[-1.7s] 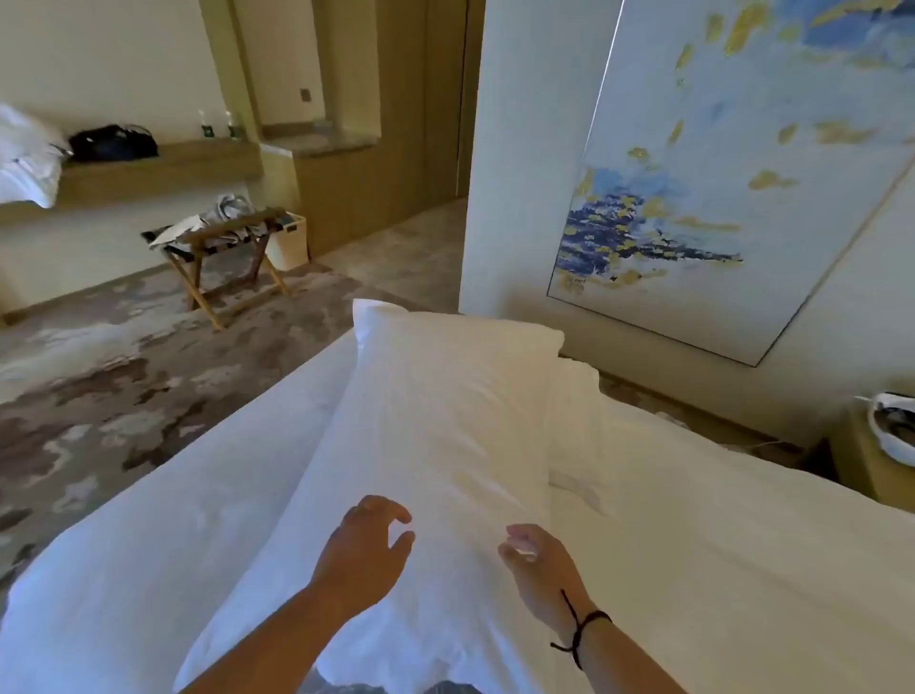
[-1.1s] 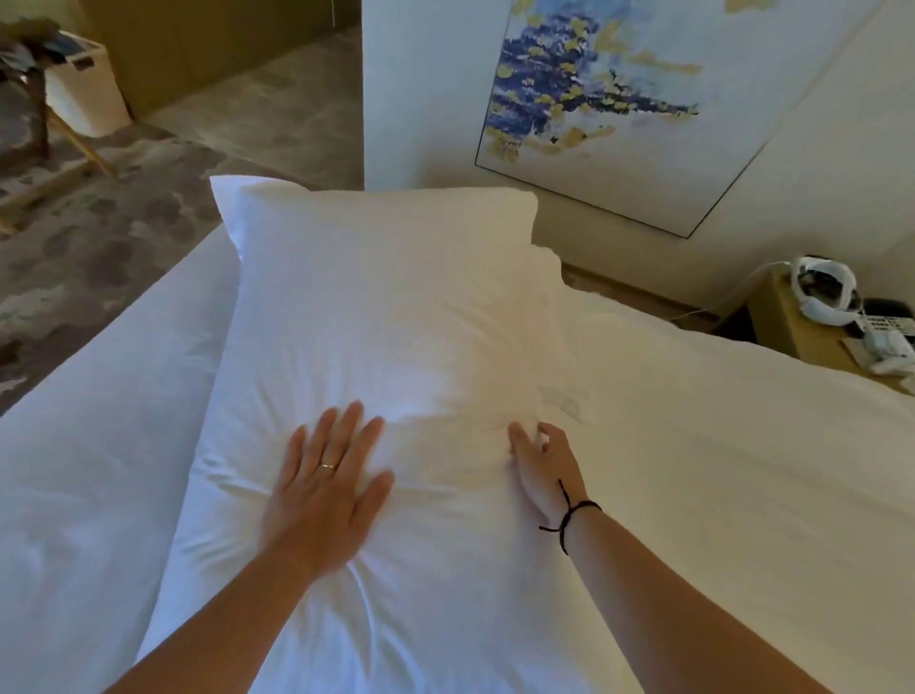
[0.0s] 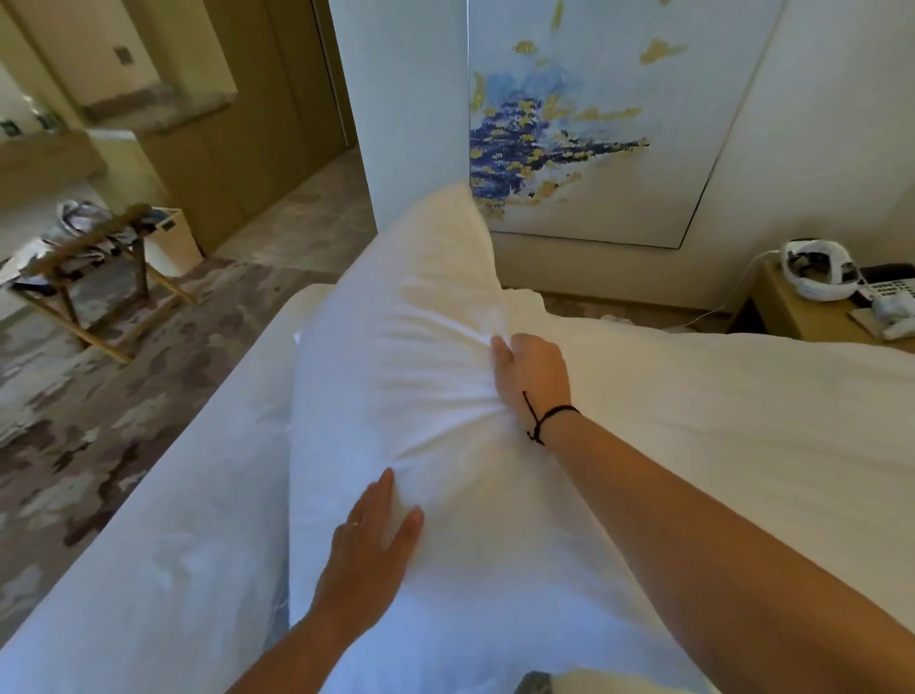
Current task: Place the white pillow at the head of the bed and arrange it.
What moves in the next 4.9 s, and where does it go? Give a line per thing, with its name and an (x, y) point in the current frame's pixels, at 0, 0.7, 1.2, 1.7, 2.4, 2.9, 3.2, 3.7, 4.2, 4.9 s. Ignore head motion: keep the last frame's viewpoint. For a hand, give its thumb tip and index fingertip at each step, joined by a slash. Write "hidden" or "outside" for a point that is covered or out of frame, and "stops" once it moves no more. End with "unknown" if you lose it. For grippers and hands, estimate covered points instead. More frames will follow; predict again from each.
large white pillow: (422, 444) outside (713, 629) outside hidden outside outside outside outside outside
left hand: (417, 518)/(391, 469) (684, 618)/(649, 482) (755, 647)/(729, 553) (756, 601)/(728, 602) outside outside outside outside outside outside
right hand: (499, 335)/(513, 370) outside outside outside outside outside outside outside outside outside

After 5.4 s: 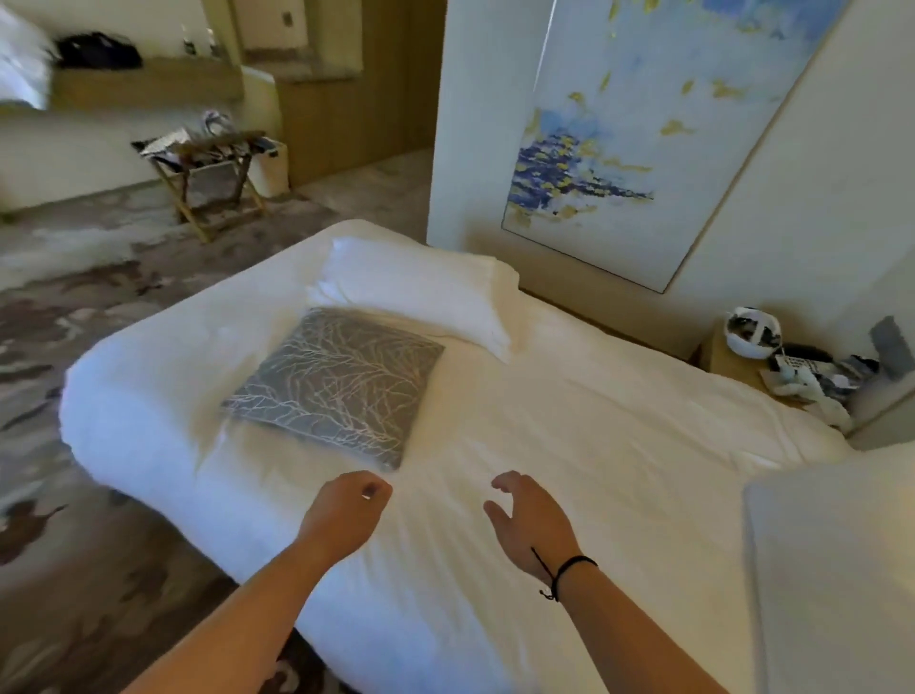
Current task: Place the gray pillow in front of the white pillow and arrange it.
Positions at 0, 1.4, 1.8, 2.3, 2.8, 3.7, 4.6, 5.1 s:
smaller white pillow: (417, 289) (417, 289) (417, 289) (417, 289) (413, 284) (336, 272) (359, 285) (339, 286)
left hand: (385, 488)/(373, 508) (283, 317)/(290, 317) (286, 315)/(291, 313) (320, 310)/(338, 297) (317, 287)/(327, 289) (222, 234)/(229, 227) (292, 220)/(291, 227) (294, 226)/(308, 210)
right hand: (489, 499)/(493, 481) (337, 314)/(346, 315) (321, 298)/(336, 297) (326, 311)/(340, 307) (336, 317)/(346, 316) (318, 258)/(324, 243) (374, 234)/(374, 238) (352, 234)/(373, 239)

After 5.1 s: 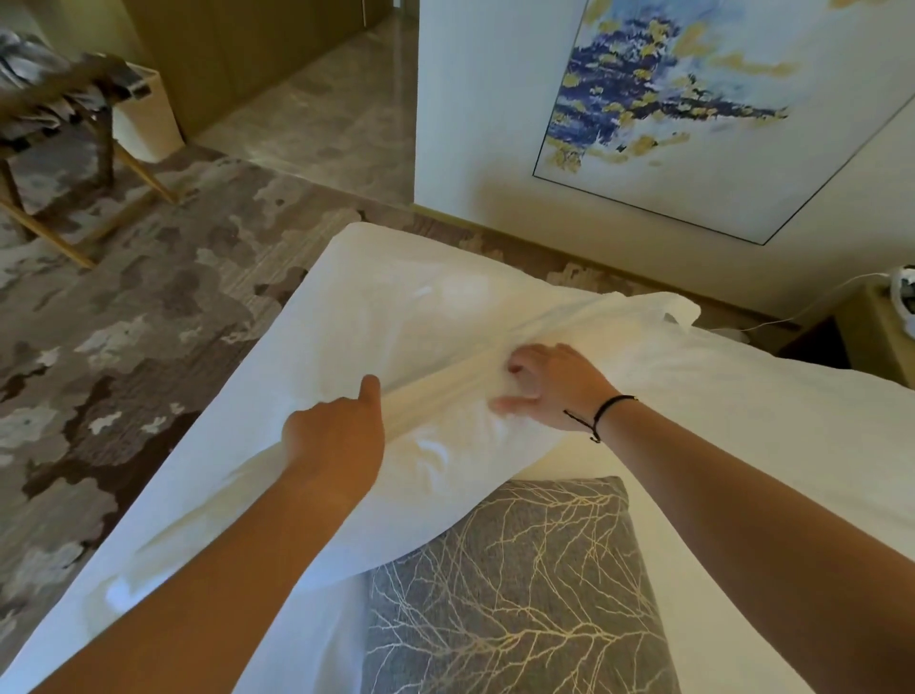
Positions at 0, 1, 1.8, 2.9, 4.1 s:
smaller white pillow: (429, 444) (459, 448) outside outside outside
left hand: (355, 420)/(370, 361) (418, 407)/(411, 405) outside outside outside
right hand: (493, 398)/(514, 374) (603, 423)/(632, 432) outside outside outside

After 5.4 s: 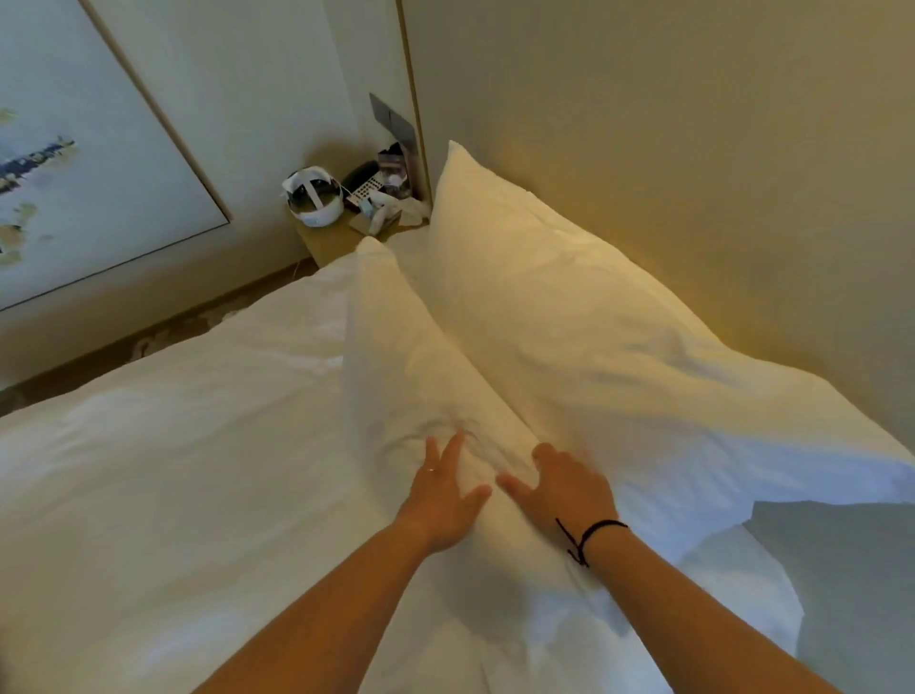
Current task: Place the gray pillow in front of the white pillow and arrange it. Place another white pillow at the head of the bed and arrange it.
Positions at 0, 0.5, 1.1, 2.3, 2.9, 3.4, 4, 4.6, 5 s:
smaller white pillow: (450, 436) (461, 447) (468, 462) (463, 419) stops
gray branch-patterned pillow: outside outside outside outside outside outside (248, 532) (352, 487) (343, 475)
left hand: (489, 483)/(455, 433) (475, 494)/(441, 450) (518, 571)/(499, 509) outside outside outside outside/(153, 612) (412, 581)/(392, 526) (512, 540)/(505, 493)
right hand: (501, 473)/(535, 462) (568, 529)/(587, 504) (633, 556)/(710, 599) outside outside outside (231, 584)/(278, 607) (436, 576)/(462, 563) (591, 605)/(617, 542)

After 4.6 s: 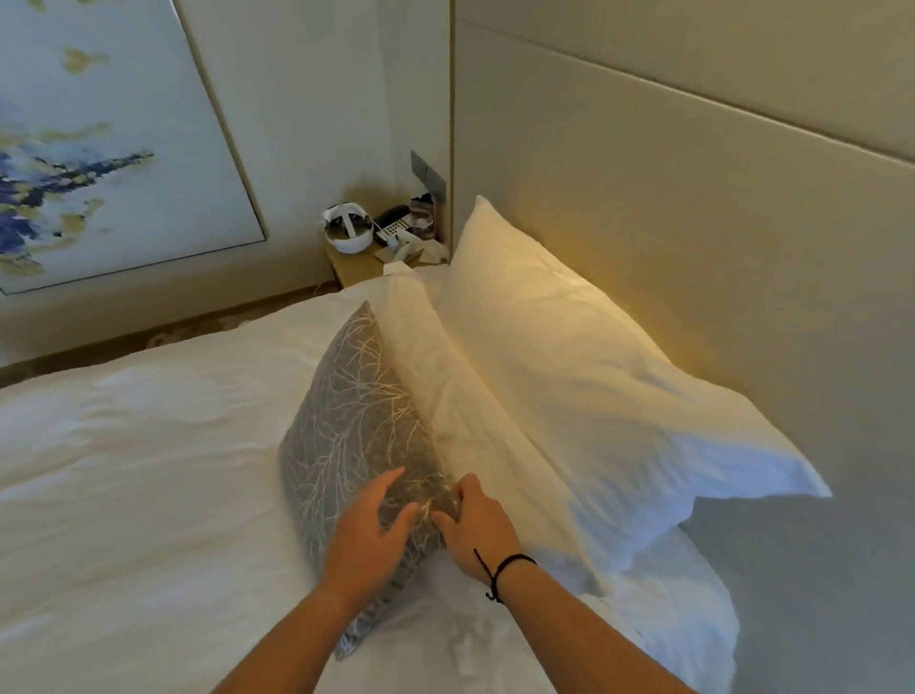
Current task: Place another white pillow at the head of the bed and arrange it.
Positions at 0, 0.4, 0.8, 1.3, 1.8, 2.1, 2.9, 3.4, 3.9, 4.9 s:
large white pillow: (586, 386) (586, 386) (586, 386) (592, 368) (596, 366) (602, 369) (566, 363) (571, 364) (599, 370) (634, 371)
left hand: (418, 502)/(406, 462) (497, 486)/(494, 454) (547, 469)/(549, 457) (594, 344)/(584, 339) (584, 305)/(576, 297) (605, 297)/(602, 290) (557, 298)/(571, 289) (555, 267)/(560, 268) (628, 303)/(622, 317) (698, 322)/(689, 321)
right hand: (434, 510)/(456, 502) (553, 542)/(577, 503) (590, 514)/(590, 501) (634, 363)/(652, 357) (662, 341)/(671, 346) (681, 349)/(675, 351) (615, 365)/(643, 371) (637, 358)/(655, 365) (721, 357)/(725, 398) (869, 463)/(888, 453)

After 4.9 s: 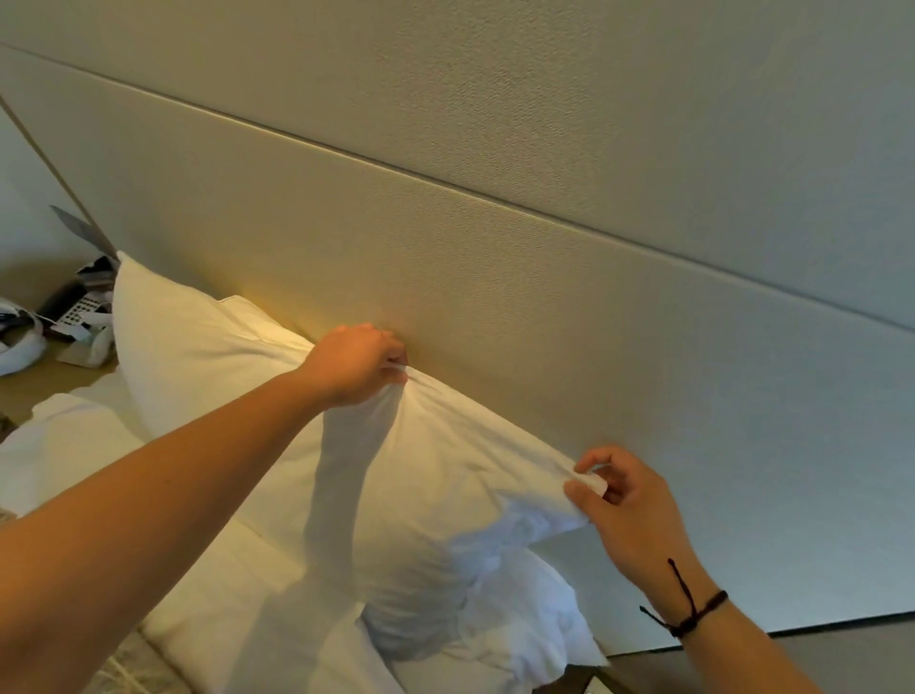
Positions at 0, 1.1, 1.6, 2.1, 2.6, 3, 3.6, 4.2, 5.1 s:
large white pillow: (357, 458) (324, 478) (302, 455) (272, 427) (247, 407) (245, 399) (234, 393) (244, 396) (277, 423)
left hand: (405, 370)/(399, 370) (303, 396)/(309, 397) (292, 373)/(291, 377) (237, 335)/(243, 333) (218, 297)/(219, 298) (221, 289)/(220, 292) (134, 274)/(109, 284) (137, 291)/(115, 296) (255, 337)/(262, 334)
right hand: (571, 485)/(577, 477) (470, 457)/(478, 467) (377, 429)/(408, 438) (273, 348)/(255, 347) (264, 349)/(243, 345) (224, 346)/(255, 338) (225, 370)/(244, 324) (252, 368)/(280, 364) (346, 392)/(366, 404)

